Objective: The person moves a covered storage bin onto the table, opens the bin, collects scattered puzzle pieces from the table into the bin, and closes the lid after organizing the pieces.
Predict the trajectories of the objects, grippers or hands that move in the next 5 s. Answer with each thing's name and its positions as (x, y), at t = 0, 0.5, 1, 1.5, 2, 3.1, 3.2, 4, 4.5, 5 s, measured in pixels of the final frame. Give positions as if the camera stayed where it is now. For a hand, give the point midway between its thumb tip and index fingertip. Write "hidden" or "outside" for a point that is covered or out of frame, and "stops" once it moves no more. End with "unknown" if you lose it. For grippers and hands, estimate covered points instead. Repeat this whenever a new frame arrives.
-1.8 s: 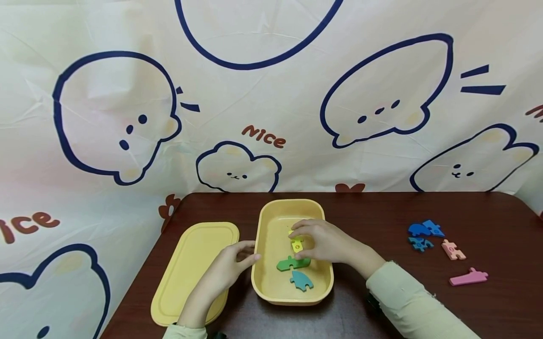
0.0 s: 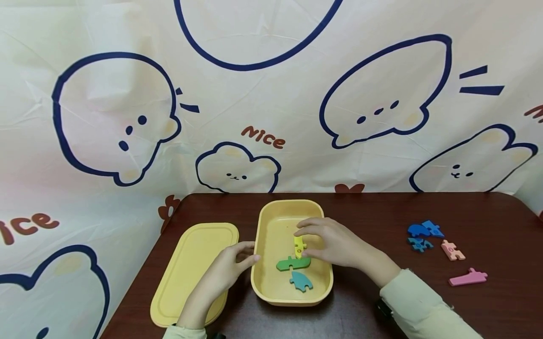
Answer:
right hand: (293, 245) (300, 246) (311, 245) (326, 241) (340, 240) (369, 239) (372, 239) (389, 241) (399, 240) (404, 238)

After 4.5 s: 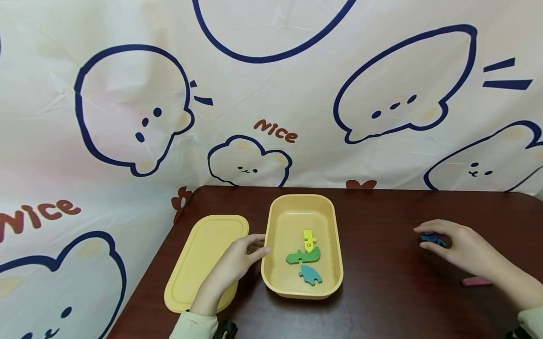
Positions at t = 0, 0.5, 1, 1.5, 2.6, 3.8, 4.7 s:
teal-blue notched puzzle piece: (434, 241) (434, 241) (429, 239) (429, 241) (431, 242) (423, 241) (402, 243)
right hand: (412, 238) (417, 237) (419, 237) (421, 241) (420, 244) (413, 243) (390, 245)

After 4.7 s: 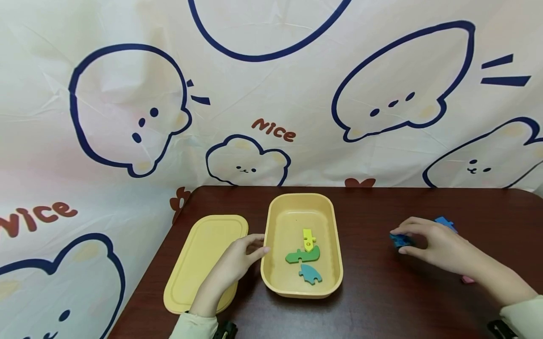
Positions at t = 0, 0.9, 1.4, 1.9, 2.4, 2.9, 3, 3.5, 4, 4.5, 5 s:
teal-blue notched puzzle piece: (401, 241) (385, 247) (376, 250) (366, 253) (354, 256) (339, 259) (335, 260) (326, 261) stops
right hand: (389, 243) (373, 251) (364, 255) (354, 259) (341, 261) (326, 264) (324, 265) (313, 269) stops

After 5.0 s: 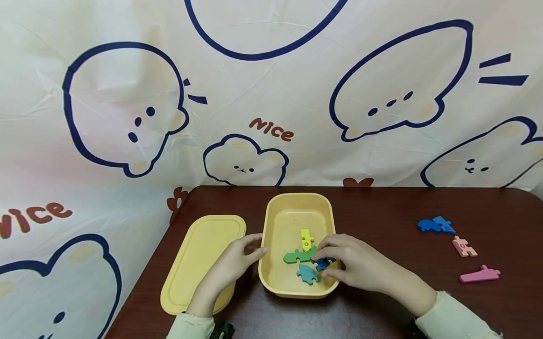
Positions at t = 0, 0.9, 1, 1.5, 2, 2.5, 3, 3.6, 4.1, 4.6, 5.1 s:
right hand: (312, 270) (313, 268) (314, 267) (324, 263) (336, 256) (349, 252) (362, 245) (378, 235) (392, 230) (403, 226) (412, 222)

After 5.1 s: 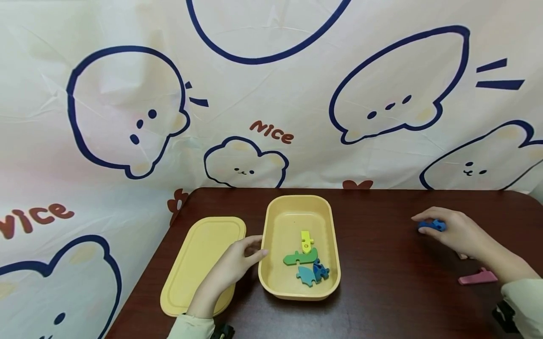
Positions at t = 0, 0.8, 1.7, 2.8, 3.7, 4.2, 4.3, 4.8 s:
dark blue rounded puzzle piece: (427, 226) (425, 227) (426, 227) (425, 228) (421, 228) (417, 230) (416, 231) (409, 232)
right hand: (411, 224) (412, 225) (411, 228) (410, 229) (406, 228) (402, 231) (400, 231) (391, 234)

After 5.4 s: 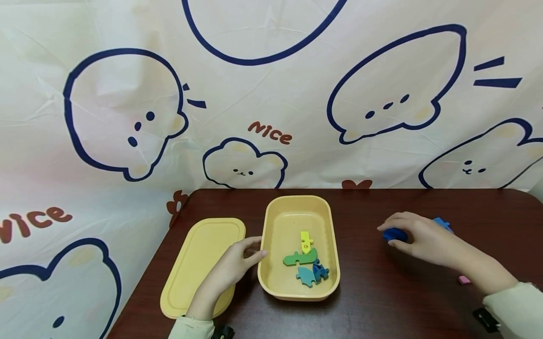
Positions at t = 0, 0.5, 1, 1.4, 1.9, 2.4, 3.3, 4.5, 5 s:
dark blue rounded puzzle piece: (395, 235) (386, 237) (371, 240) (360, 243) (346, 246) (334, 251) (314, 257) (300, 272) (295, 274)
right hand: (378, 237) (368, 241) (355, 244) (343, 247) (330, 250) (320, 258) (301, 265) (286, 277) (280, 280)

